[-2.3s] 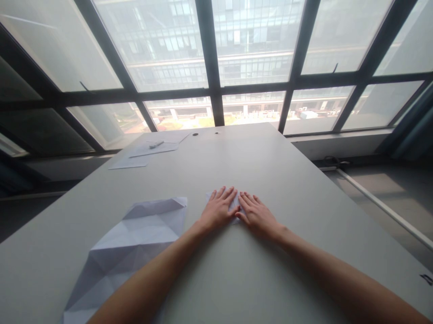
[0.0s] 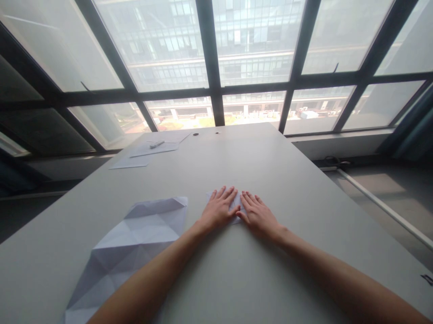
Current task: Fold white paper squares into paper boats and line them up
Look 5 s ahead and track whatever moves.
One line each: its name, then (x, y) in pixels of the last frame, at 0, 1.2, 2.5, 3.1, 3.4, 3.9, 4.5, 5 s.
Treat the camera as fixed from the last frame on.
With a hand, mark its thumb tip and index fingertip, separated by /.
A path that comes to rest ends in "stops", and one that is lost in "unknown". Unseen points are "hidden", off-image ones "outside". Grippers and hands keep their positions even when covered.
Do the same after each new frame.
right hand: (237, 213)/(239, 195) (240, 209)/(249, 191) unknown

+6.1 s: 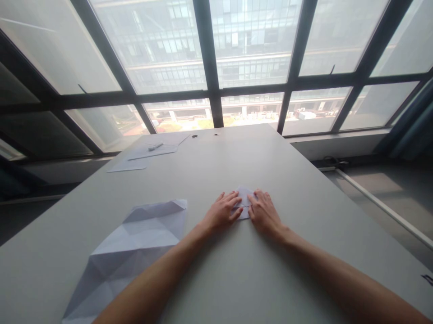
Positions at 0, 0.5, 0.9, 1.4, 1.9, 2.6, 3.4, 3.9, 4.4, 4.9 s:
left hand: (242, 211)/(244, 201) (239, 211)/(245, 204) (242, 212)/(245, 196) (243, 213)/(245, 196) (243, 214)/(246, 197) (244, 218)/(249, 201) (244, 217)/(248, 198) (245, 221)/(245, 196) (243, 220)/(246, 197) (240, 217)/(248, 204)

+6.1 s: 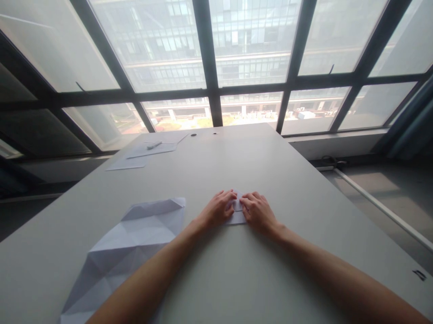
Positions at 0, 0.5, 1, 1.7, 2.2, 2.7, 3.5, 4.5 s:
small folded white paper: (238, 208) (241, 206) (244, 196) (241, 196) (240, 196) (241, 198) (241, 197) (238, 194)
left hand: (230, 207)/(239, 201) (237, 205)/(241, 202) (241, 213)/(243, 201) (239, 208)/(240, 200) (238, 207)/(239, 200) (235, 199)/(237, 197) (239, 206)/(247, 203) (237, 206)/(245, 196)
right hand: (243, 206)/(239, 205) (247, 204)/(243, 204) (251, 199)/(248, 194) (246, 203)/(245, 195) (243, 207)/(244, 195) (247, 197)/(247, 197) (249, 198)/(247, 201) (239, 207)/(239, 193)

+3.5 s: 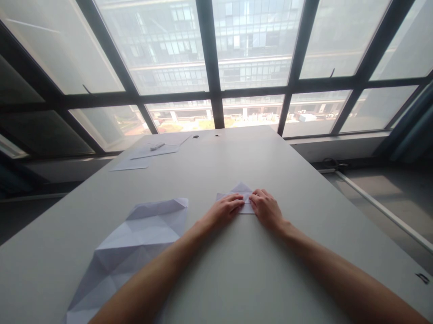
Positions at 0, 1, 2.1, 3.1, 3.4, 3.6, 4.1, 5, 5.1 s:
left hand: (241, 208)/(249, 205) (239, 207)/(247, 197) (238, 207)/(246, 198) (237, 207)/(246, 197) (238, 207)/(246, 197) (237, 207)/(245, 197) (235, 206)/(242, 196) (237, 209)/(240, 193) (237, 209)/(240, 193)
right hand: (251, 200)/(249, 203) (241, 208)/(241, 195) (241, 210)/(240, 195) (244, 208)/(240, 194) (244, 207)/(240, 194) (246, 206)/(240, 194) (246, 206)/(241, 196) (248, 204)/(243, 199) (248, 204)/(243, 199)

